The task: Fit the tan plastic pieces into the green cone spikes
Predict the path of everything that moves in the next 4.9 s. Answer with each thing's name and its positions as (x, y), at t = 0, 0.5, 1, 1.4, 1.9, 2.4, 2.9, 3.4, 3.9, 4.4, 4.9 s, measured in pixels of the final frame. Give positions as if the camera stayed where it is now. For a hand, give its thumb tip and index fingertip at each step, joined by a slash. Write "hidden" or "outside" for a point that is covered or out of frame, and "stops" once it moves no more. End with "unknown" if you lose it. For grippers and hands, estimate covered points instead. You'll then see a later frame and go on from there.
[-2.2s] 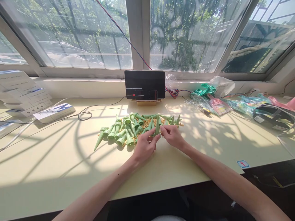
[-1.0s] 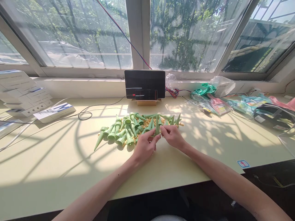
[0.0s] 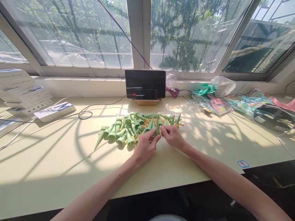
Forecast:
left hand: (161, 135)/(163, 133) (161, 135)/(163, 133) (161, 136)/(163, 134) (162, 136)/(162, 139) (161, 133)/(161, 138) (158, 128)/(160, 137) (158, 129)/(158, 140) (159, 130)/(159, 141) (159, 130)/(158, 141) (159, 129)/(159, 140) (159, 128)/(160, 131)
right hand: (160, 127)/(167, 136) (160, 127)/(166, 137) (160, 127)/(167, 136) (160, 127)/(168, 136) (161, 126)/(168, 135) (159, 131)/(166, 136) (157, 135)/(164, 139) (157, 135)/(164, 139) (157, 136)/(164, 140) (157, 134)/(163, 140) (159, 129)/(165, 135)

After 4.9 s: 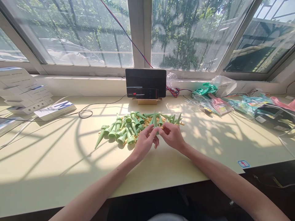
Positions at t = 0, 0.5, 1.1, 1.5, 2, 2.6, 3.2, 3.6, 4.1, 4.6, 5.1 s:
green cone spike: (155, 123) (159, 129) (159, 136) stops
left hand: (159, 128)/(160, 131) (163, 135)/(161, 128) (164, 136)/(162, 138) (164, 139)/(161, 139) (165, 141)/(162, 139) (164, 143)/(162, 140) (164, 140)/(162, 138) (160, 135)/(161, 136) (171, 152)/(168, 157) (169, 151)/(164, 159) (169, 152)/(163, 160)
right hand: (159, 128)/(165, 134) (170, 117)/(168, 131) (168, 120)/(165, 133) (167, 121)/(165, 133) (168, 119)/(165, 133) (167, 120)/(163, 131) (165, 122)/(163, 132) (168, 119)/(165, 129) (167, 117)/(166, 129) (165, 118)/(165, 124) (169, 128)/(168, 129)

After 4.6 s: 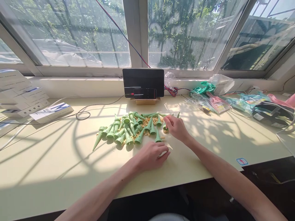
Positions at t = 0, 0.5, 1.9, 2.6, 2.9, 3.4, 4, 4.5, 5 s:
left hand: (169, 151)/(163, 159) (168, 152)/(163, 160) (168, 151)/(162, 158) (160, 139)/(161, 137) (160, 138)/(159, 136) (159, 138)/(159, 135) (159, 136)/(158, 132) stops
right hand: (164, 118)/(164, 123) (168, 128)/(167, 128) (166, 131)/(165, 133) (162, 129)/(164, 131) (161, 130)/(162, 132) (161, 132)/(161, 133) (161, 131)/(161, 132) (161, 132)/(160, 134) (163, 128)/(162, 130)

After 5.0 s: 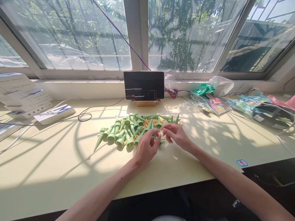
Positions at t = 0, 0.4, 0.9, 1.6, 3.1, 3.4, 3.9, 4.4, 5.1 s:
green cone spike: (159, 141) hidden hidden hidden (157, 141) (157, 141) (159, 136) (160, 130) (154, 127)
tan plastic piece: (160, 131) (161, 130) (161, 132) (162, 132) (166, 123) stops
right hand: (163, 129)/(162, 131) (165, 128)/(162, 131) (163, 131)/(161, 133) (163, 131)/(162, 135) (166, 124)/(167, 128) (166, 124)/(167, 128) (168, 122)/(168, 127) stops

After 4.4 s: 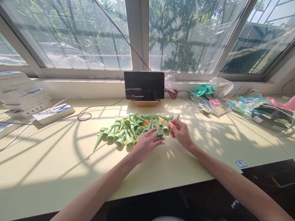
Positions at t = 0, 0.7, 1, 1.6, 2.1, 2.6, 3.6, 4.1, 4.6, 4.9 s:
green cone spike: (159, 130) (154, 127) (154, 127) (152, 131) (149, 129) stops
tan plastic piece: (168, 123) (168, 123) (168, 123) (167, 123) (167, 123) (167, 124) (162, 130) (159, 132) stops
left hand: (160, 132)/(161, 130) (161, 133)/(161, 132) (160, 132)/(161, 133) (164, 138)/(159, 135) (160, 134)/(156, 131) (158, 128)/(155, 133) (156, 128)/(153, 134) stops
right hand: (169, 122)/(169, 127) (168, 123)/(168, 127) (168, 123)/(168, 127) (167, 123)/(168, 128) (167, 124)/(168, 128) (167, 124)/(168, 129) (164, 130)/(163, 130) (162, 132)/(161, 132) (161, 134)/(161, 133) (161, 136)/(161, 134)

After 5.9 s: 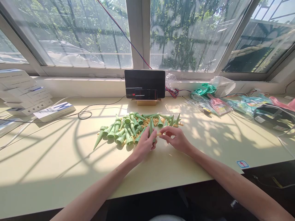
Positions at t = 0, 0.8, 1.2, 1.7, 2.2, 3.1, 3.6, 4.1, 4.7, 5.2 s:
right hand: (159, 136)/(160, 135) (159, 135)/(160, 137) (159, 136)/(159, 136) (159, 136)/(160, 141) (159, 137)/(159, 140) (159, 137)/(159, 137) (159, 136)/(160, 141) (159, 137)/(159, 140) (159, 137)/(159, 141) (158, 138)/(158, 139)

